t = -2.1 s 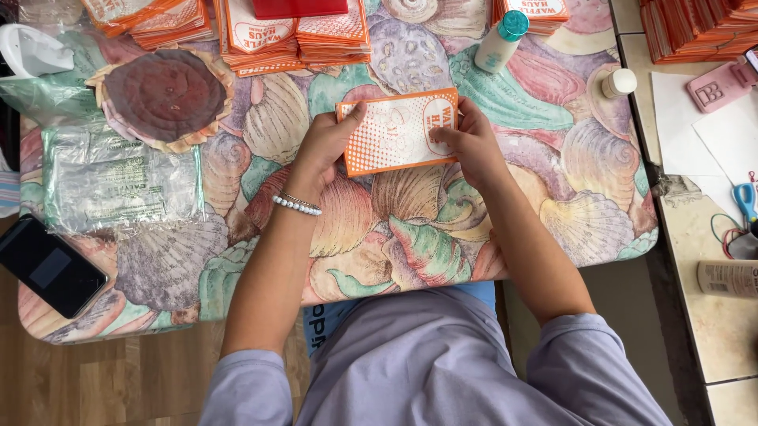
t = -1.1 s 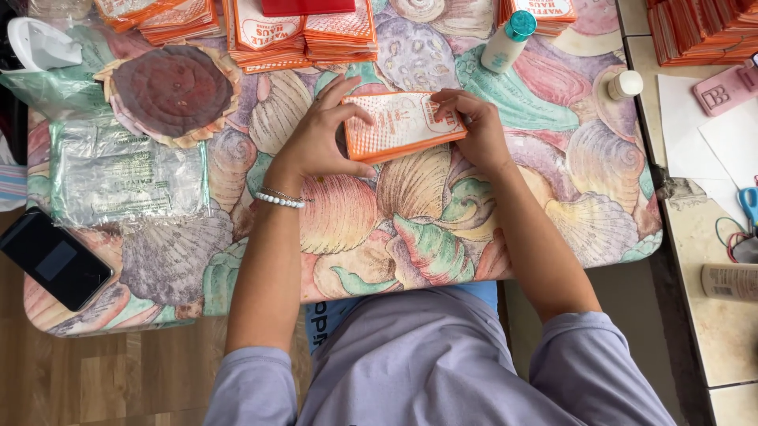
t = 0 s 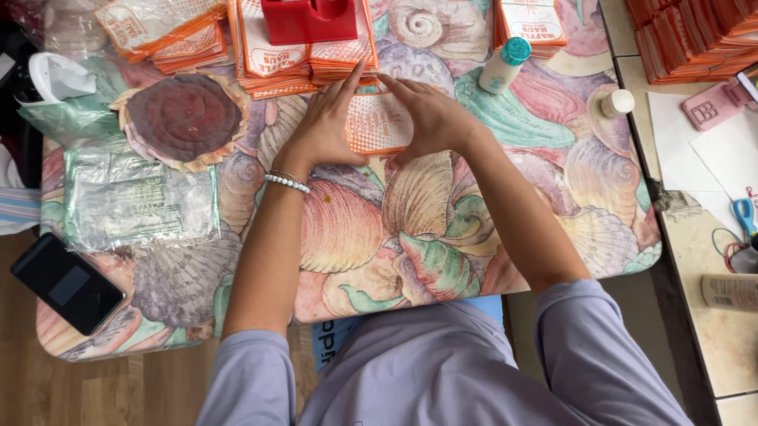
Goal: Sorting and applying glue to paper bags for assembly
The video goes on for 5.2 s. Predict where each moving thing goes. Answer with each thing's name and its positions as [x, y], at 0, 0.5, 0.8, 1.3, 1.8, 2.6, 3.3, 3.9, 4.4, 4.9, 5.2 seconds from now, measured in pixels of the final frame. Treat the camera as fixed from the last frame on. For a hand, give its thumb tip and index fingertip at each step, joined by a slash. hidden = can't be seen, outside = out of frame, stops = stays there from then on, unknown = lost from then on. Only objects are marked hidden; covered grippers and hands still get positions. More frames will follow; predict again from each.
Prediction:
small bunch of Waffle Haus paper bags: hidden hidden hidden [406, 111] [412, 128] [424, 196] [437, 191] [448, 189] [454, 191] [490, 185] [486, 185]
Waffle Haus paper bag: hidden hidden hidden hidden hidden hidden [361, 219] [349, 225] stops
left hand: [365, 165]/[361, 63] [360, 158]/[348, 53] [363, 157]/[348, 54] [359, 157]/[343, 55] [398, 196]/[395, 102] [389, 213]/[395, 196] [338, 233]/[321, 201] [381, 263]/[369, 219] [407, 268]/[406, 226] [405, 268]/[404, 229] [393, 266]/[395, 229]
right hand: [394, 171]/[375, 71] [399, 147]/[378, 66] [391, 143]/[378, 73] [415, 83]/[409, 82] [453, 102]/[444, 110] [432, 205]/[434, 195] [437, 204]/[448, 198] [441, 202]/[452, 201] [447, 205]/[457, 214] [489, 202]/[498, 205] [484, 201]/[493, 202]

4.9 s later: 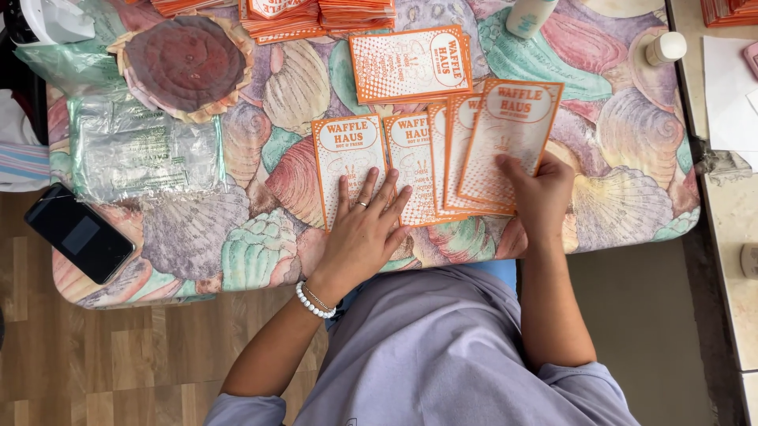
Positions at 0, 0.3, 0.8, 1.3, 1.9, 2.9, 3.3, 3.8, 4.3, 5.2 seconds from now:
small bunch of Waffle Haus paper bags: [507, 144] [503, 144] [531, 146] [574, 139] [651, 142] [566, 114] [470, 104] [416, 71] [420, 61] hidden
Waffle Haus paper bag: [443, 163] [438, 163] [466, 162] [483, 157] [474, 161] [474, 161] [474, 161] [474, 161] [474, 161] [467, 146]
Waffle Haus paper bag: hidden hidden [485, 159] [525, 157] [540, 154] [506, 165] [506, 165] [506, 165] [506, 165] [514, 147]
left hand: [411, 229]/[412, 189] [400, 227]/[402, 188] [433, 249]/[431, 203] [466, 239]/[472, 201] [526, 254]/[538, 217] [515, 170]/[468, 127] [428, 112]/[418, 89] [395, 110]/[326, 14] [362, 98]/[369, 10] [508, 209]/[521, 165]
right hand: [505, 163]/[514, 166] [499, 162]/[509, 163] [527, 162]/[536, 164] [568, 158]/[579, 159] [645, 159]/[668, 178] [553, 129]/[573, 123] [556, 103]/[607, 55] [444, 97]/[489, 27] [439, 110]/[475, 22] [598, 195]/[649, 176]

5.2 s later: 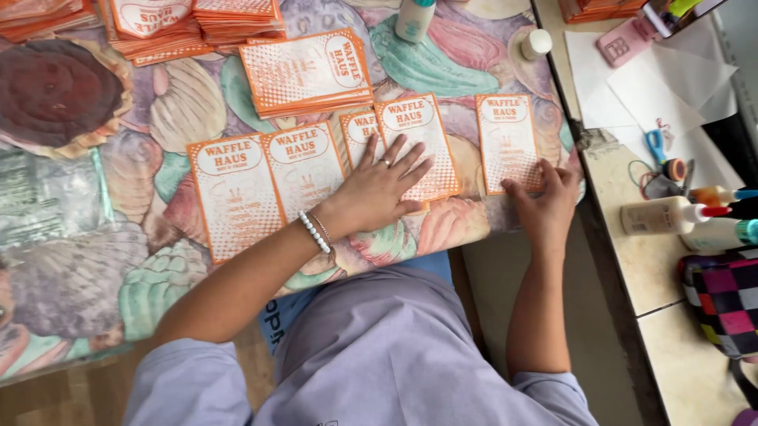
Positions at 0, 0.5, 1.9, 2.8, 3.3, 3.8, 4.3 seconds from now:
Waffle Haus paper bag: [419, 148] [443, 155] [431, 131] stops
Waffle Haus paper bag: [508, 143] [515, 143] [493, 161] [493, 152] stops
white glue bottle with red tip: [662, 215] [662, 215] [662, 215] [662, 215] [662, 215] [655, 214] [583, 243]
left hand: [424, 207]/[430, 164] [431, 205]/[456, 175] [450, 214]/[457, 189] [443, 211]/[450, 187] [442, 208]/[450, 186] [442, 209]/[449, 190] [442, 214]/[458, 202]
right hand: [504, 183]/[543, 160] [516, 178]/[548, 153] [517, 205]/[503, 180] [409, 55]/[421, 64] [661, 209]/[707, 240] [623, 226]/[654, 221] [584, 255]/[601, 243]

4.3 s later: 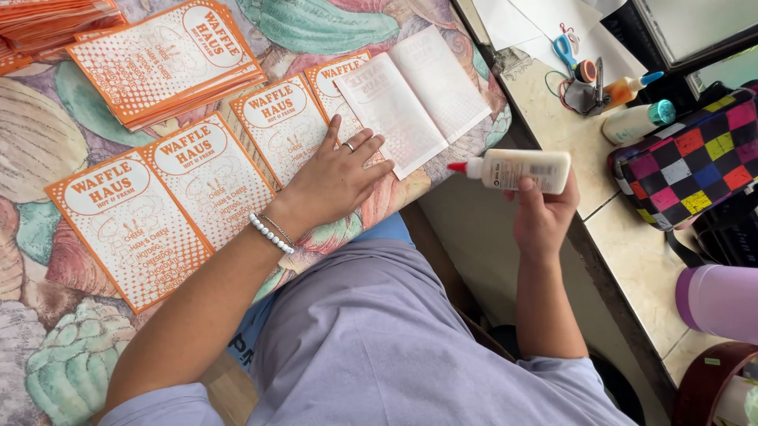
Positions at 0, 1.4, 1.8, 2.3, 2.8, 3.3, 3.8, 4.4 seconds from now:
white glue bottle with red tip: [521, 170] [452, 201] [491, 178] [483, 163] [462, 153] [495, 148] [482, 160] [458, 161]
right hand: [524, 182]/[537, 165] [443, 209]/[436, 194] [461, 189]/[482, 167] [460, 169]/[488, 160] [442, 153]/[453, 158] [478, 147]/[491, 141] [448, 161]/[478, 154] [436, 163]/[450, 159]

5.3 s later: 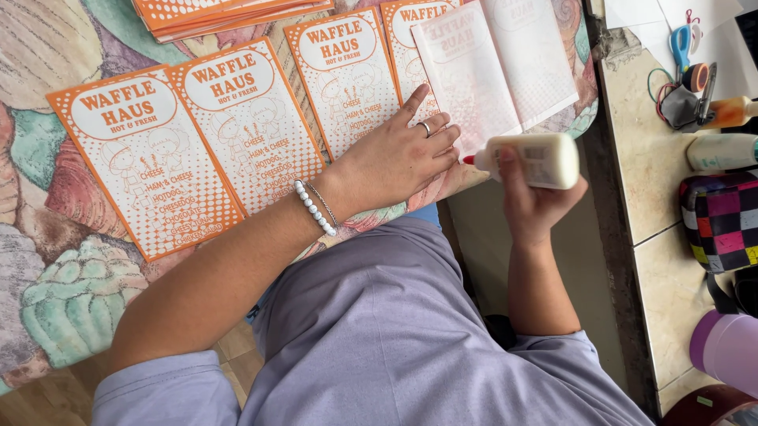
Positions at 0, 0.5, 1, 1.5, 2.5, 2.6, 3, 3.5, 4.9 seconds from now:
Waffle Haus paper bag: [495, 66] [495, 66] [495, 66] [495, 66] [495, 66] [495, 66] [495, 66] [495, 74] [467, 128]
white glue bottle with red tip: [531, 160] [529, 159] [524, 161] [549, 150] [589, 130] [586, 131] [667, 157] [676, 214] [626, 160]
left hand: [441, 169]/[453, 152] [441, 171]/[452, 152] [436, 164]/[450, 151] [435, 164]/[453, 151] [438, 165]/[454, 151] [440, 164]/[453, 151] [455, 149]/[466, 136] [482, 54]/outside [419, 116]/[432, 123]
right hand: [504, 152]/[517, 158] [503, 150]/[518, 158] [499, 152]/[514, 171] [528, 138]/[538, 155] [575, 116]/[578, 126] [569, 116]/[573, 141] [661, 144]/[668, 144] [680, 201]/[673, 211] [621, 150]/[623, 152]

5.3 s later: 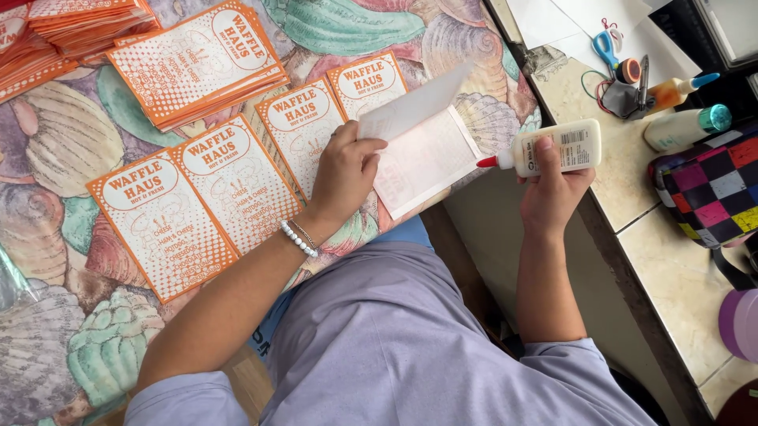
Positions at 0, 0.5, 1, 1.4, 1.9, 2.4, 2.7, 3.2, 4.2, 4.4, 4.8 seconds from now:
Waffle Haus paper bag: [422, 140] [412, 120] [415, 119] [429, 136] [430, 136] [429, 137] [427, 136] [427, 137] [430, 138] stops
white glue bottle with red tip: [553, 149] [507, 155] [453, 181] [454, 186] [469, 175] [474, 170] [475, 174] [496, 161] [533, 132] [518, 142] [546, 127]
left hand: [373, 157]/[382, 145] [374, 161]/[379, 133] [395, 194]/[385, 143] [394, 197]/[385, 147] [393, 197]/[385, 146] [393, 196]/[385, 146] stops
right hand: [545, 140]/[547, 143] [486, 150]/[494, 152] [429, 187]/[442, 180] [435, 189]/[445, 183] [451, 175]/[459, 174] [457, 168]/[465, 169] [453, 175]/[492, 178] [477, 159]/[517, 165] [516, 123]/[524, 133] [501, 134]/[511, 154] [532, 117]/[543, 124]

